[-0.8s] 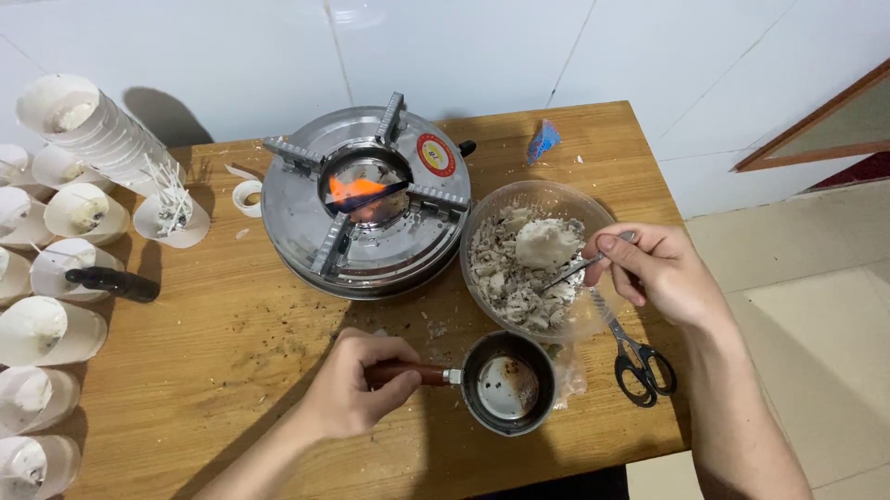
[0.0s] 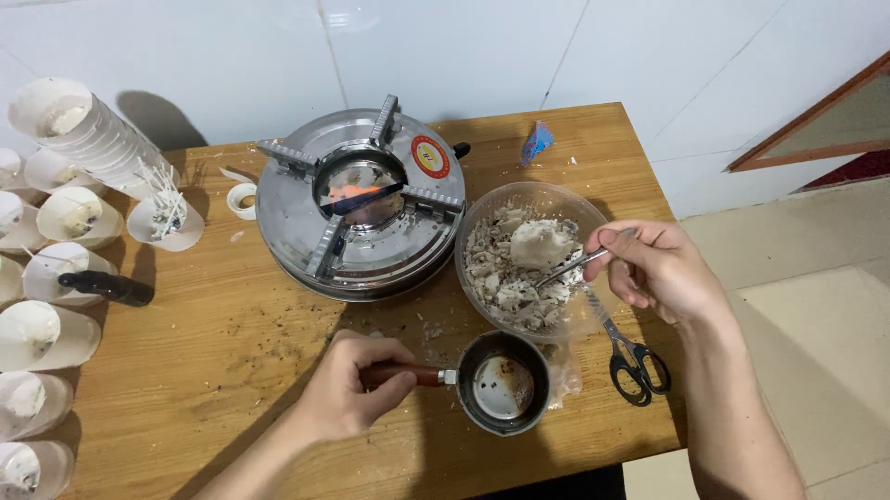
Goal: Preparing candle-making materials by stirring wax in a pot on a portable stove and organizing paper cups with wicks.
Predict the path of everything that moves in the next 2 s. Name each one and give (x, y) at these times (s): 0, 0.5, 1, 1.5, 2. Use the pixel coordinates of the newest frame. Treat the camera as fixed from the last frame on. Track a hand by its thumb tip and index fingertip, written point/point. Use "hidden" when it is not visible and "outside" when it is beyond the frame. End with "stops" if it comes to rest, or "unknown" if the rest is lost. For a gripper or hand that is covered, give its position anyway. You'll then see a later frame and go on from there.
metal spoon: (578, 261) (590, 269) (534, 345) (538, 350) (538, 357)
right hand: (608, 235)/(592, 246) (637, 237)/(620, 256) (604, 330)/(584, 345) (603, 342)/(580, 361) (593, 352)/(570, 371)

